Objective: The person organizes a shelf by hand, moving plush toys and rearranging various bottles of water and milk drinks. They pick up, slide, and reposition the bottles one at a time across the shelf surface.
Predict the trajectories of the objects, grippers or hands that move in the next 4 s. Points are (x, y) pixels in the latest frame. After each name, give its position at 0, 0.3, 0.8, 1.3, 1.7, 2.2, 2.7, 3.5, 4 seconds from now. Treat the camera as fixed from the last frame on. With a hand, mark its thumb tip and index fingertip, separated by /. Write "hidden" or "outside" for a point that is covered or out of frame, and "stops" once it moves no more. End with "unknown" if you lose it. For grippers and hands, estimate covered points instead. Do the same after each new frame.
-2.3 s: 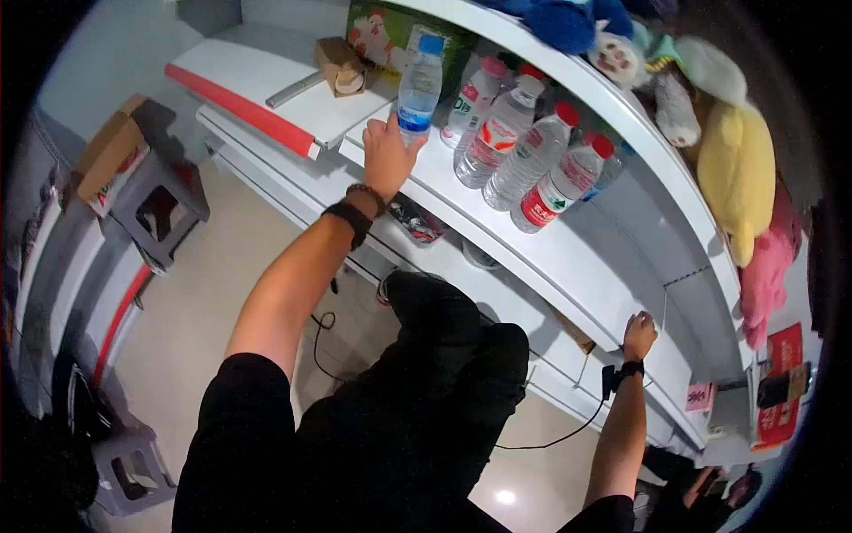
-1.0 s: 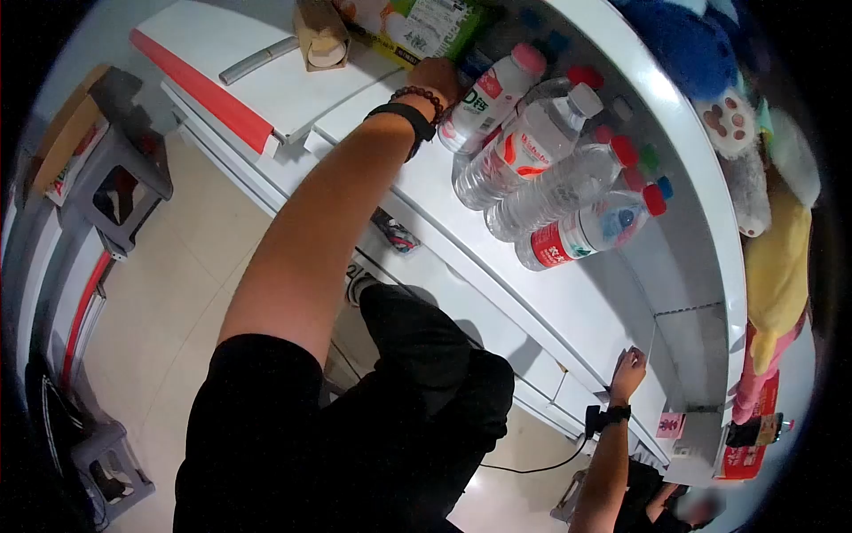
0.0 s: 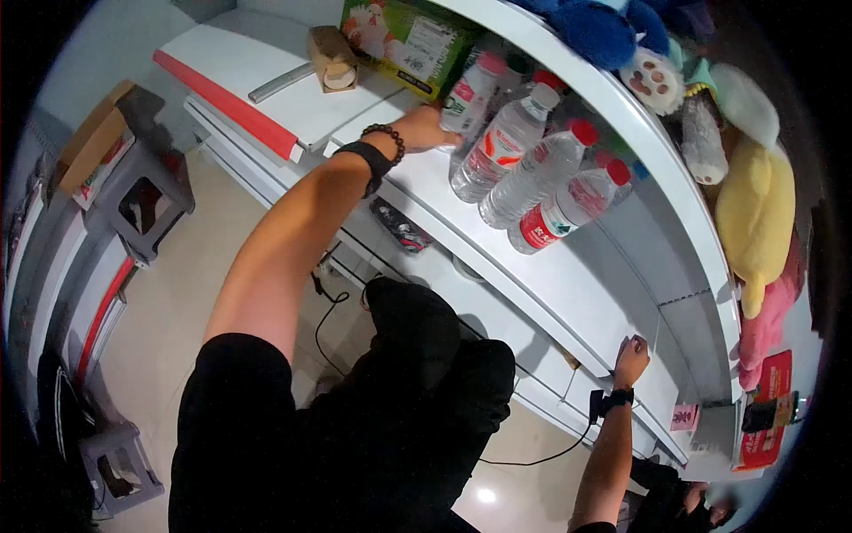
white AD milk bottle with pink cap: (471, 96) (461, 76) (466, 79) (478, 81) hidden hidden hidden hidden hidden
white-capped water bottle with red and white label: (503, 144) (503, 144) (503, 144) (490, 135) (453, 88) (498, 108) (498, 108) (498, 108) hidden
red-capped water bottle with landscape picture label: (514, 105) (514, 105) (514, 105) (514, 105) (514, 105) (512, 140) (443, 102) (453, 101) (453, 101)
unlabeled clear bottle with red cap: (535, 176) (535, 176) (535, 176) (535, 176) (535, 176) (535, 176) (535, 176) (543, 179) (493, 120)
left hand: (461, 140)/(451, 122) (451, 115)/(428, 82) (436, 122)/(445, 109) (465, 176)/(459, 140) (426, 121)/(423, 102) (498, 172)/(491, 149) (433, 144)/(415, 118) (519, 224)/(508, 193) (471, 154)/(443, 142)

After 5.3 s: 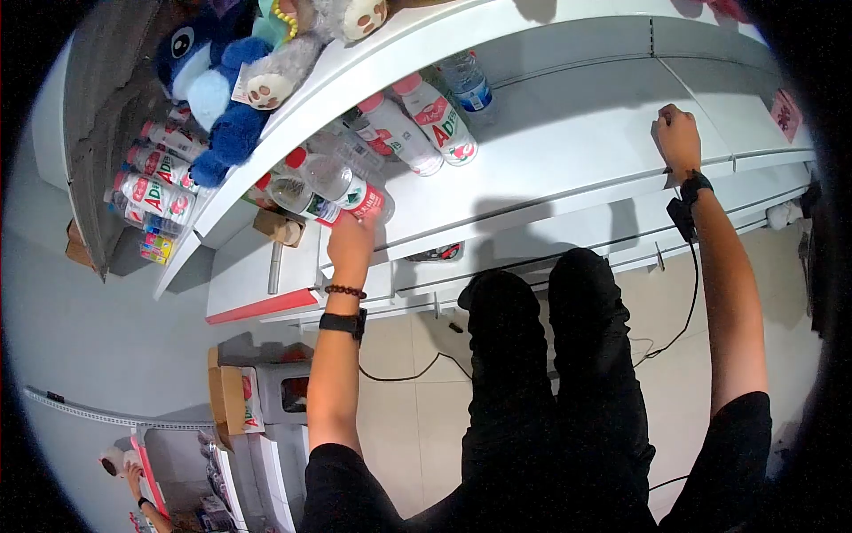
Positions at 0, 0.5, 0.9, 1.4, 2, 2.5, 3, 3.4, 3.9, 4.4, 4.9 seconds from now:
white AD milk bottle with pink cap: (402, 136) (402, 136) (384, 143) (376, 143) stops
white AD milk bottle with pink cap: (438, 121) (438, 121) (438, 121) (438, 121) (398, 157) (367, 172) stops
left hand: (377, 212)/(354, 222) (415, 173)/(407, 196) (412, 160)/(404, 181) (440, 169)/(429, 183) (432, 184)/(408, 202) (434, 207)/(434, 226) (587, 443)/(591, 438) (615, 343)/(614, 320) (570, 255)/(570, 254) (560, 237)/(557, 239) (568, 240)/(566, 234)
right hand: (663, 117)/(664, 114) (664, 118)/(665, 115) (664, 117)/(666, 116) (665, 119)/(666, 116) (665, 118)/(667, 116) (665, 119)/(666, 117) (661, 117)/(662, 116) (659, 118)/(662, 114) (660, 115)/(664, 112) (658, 123)/(655, 108) (483, 117)/(495, 77)

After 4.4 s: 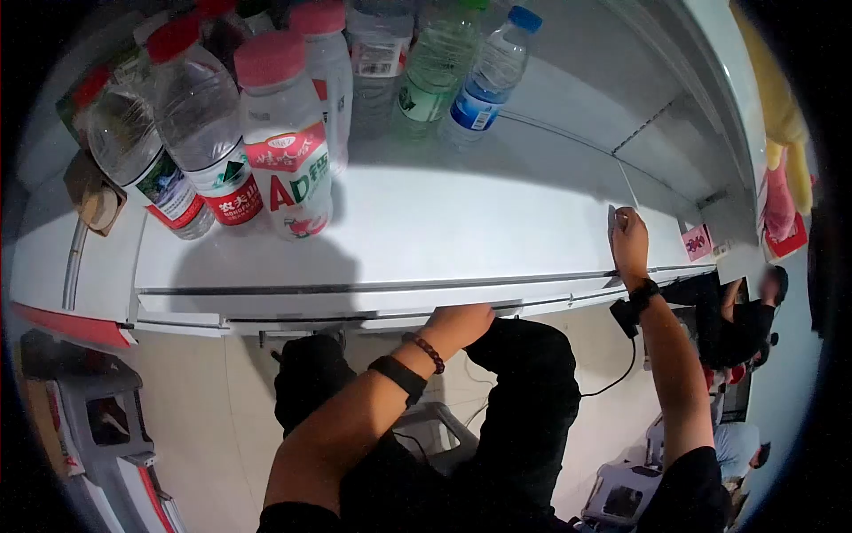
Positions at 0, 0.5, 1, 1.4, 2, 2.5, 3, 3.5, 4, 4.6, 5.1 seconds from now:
white AD milk bottle with pink cap: (286, 144) (286, 144) (286, 144) (286, 144) (286, 144) (286, 144) (286, 144) (274, 144) (440, 149) (577, 107) (520, 95)
blue-capped water bottle with blue label: (490, 83) (490, 83) (536, 87) (523, 71) (519, 71) stops
green bottle with green cap: (434, 73) (434, 73) (434, 73) (434, 73) (487, 78) (557, 94) (542, 81) stops
left hand: (490, 310)/(481, 309) (492, 312)/(486, 303) (501, 305)/(498, 296) (502, 306)/(499, 299) (502, 294)/(501, 286) (498, 310)/(495, 300) (500, 306)/(498, 302) (494, 303)/(492, 298) (499, 300)/(498, 291) (494, 306)/(488, 299) (500, 303)/(496, 291)
right hand: (619, 225)/(620, 211) (481, 142)/(515, 104) (496, 110)/(533, 101) (494, 129)/(522, 104) (444, 124)/(477, 97) (534, 117)/(554, 109) (498, 157)/(503, 132) (287, 223)/(326, 159) (433, 216)/(454, 170) (566, 135)/(576, 127) (417, 169)/(427, 137)

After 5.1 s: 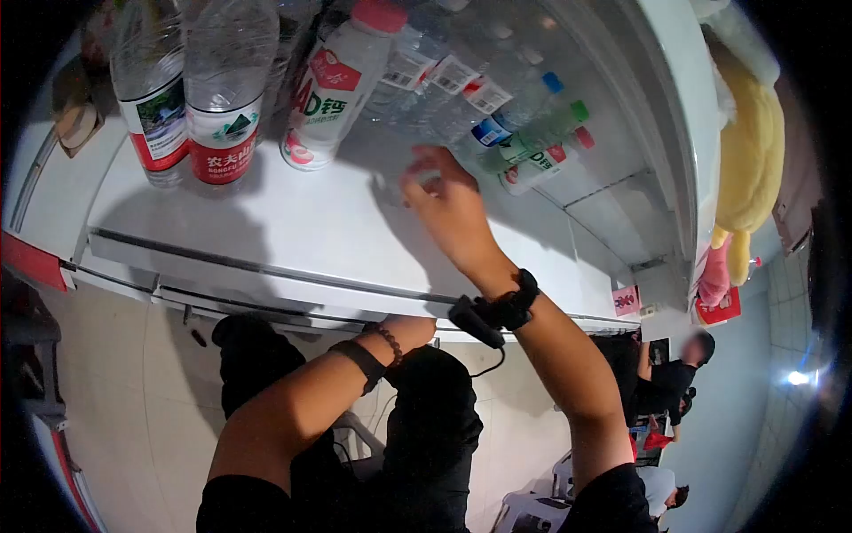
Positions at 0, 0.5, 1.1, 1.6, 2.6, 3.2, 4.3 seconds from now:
white AD milk bottle with pink cap: (337, 87) (379, 114) (567, 195) (570, 174) (556, 180) stops
white-capped water bottle with red and white label: (406, 69) (406, 69) (406, 69) (406, 69) (406, 65) (516, 194) (576, 197)
left hand: (435, 323)/(431, 311) (442, 310)/(445, 297) (427, 320)/(427, 311) (435, 321)/(438, 310) (429, 311)/(422, 312) (440, 306)/(439, 300) (425, 344)/(416, 339)
right hand: (403, 182)/(417, 155) (356, 160)/(383, 143) (553, 198)/(557, 204) (535, 176)/(533, 178) (371, 93)/(411, 71) (517, 207)/(524, 196) (548, 261)/(553, 248)

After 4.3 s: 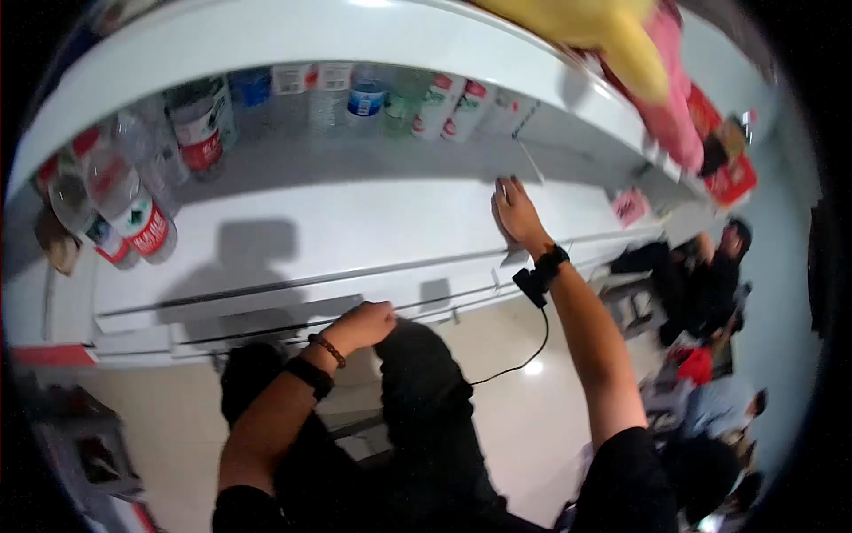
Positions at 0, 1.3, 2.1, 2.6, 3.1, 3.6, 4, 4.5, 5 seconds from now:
red-capped water bottle with red and white label: (129, 203) (183, 180) (190, 127) (203, 120) (299, 109) (434, 117) (476, 120) (512, 127) (491, 122)
red-capped water bottle with red and white label: (196, 129) (196, 129) (196, 129) (243, 119) (340, 112) (457, 119) (493, 125) (525, 134) (524, 133)
left hand: (393, 320)/(388, 318) (230, 235)/(201, 232) (245, 165)/(185, 144) (244, 148)/(175, 122) (326, 147)/(286, 104) (438, 159)/(422, 127) (471, 160)/(459, 129) (506, 165)/(487, 135) (484, 152)/(447, 123)

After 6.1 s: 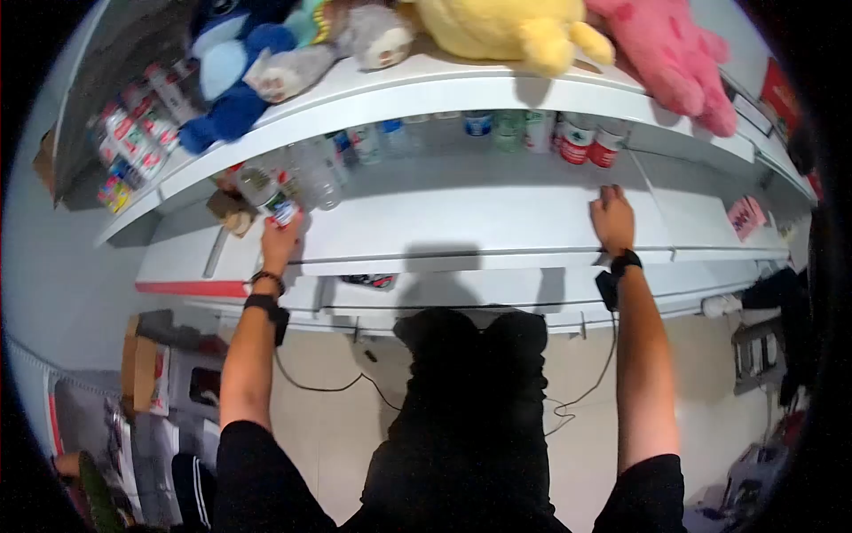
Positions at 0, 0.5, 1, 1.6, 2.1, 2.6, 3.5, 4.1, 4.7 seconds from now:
white-capped water bottle with red and white label: (285, 181) (285, 181) (285, 181) (285, 181) (285, 181) (285, 181) (292, 178) (379, 167) (482, 125)
red-capped water bottle with landscape picture label: (268, 195) (443, 164) (543, 128) (546, 135) stops
unlabeled clear bottle with red cap: (314, 176) (314, 176) (314, 176) (312, 170) (330, 168) (491, 133) (516, 136) stops
left hand: (298, 215)/(283, 219) (461, 206)/(446, 188) (550, 174)/(538, 154) (343, 196)/(320, 202) (352, 194)/(335, 214) (502, 171)/(477, 182) (307, 199)/(281, 207) (397, 199)/(376, 200) (500, 164)/(473, 165)

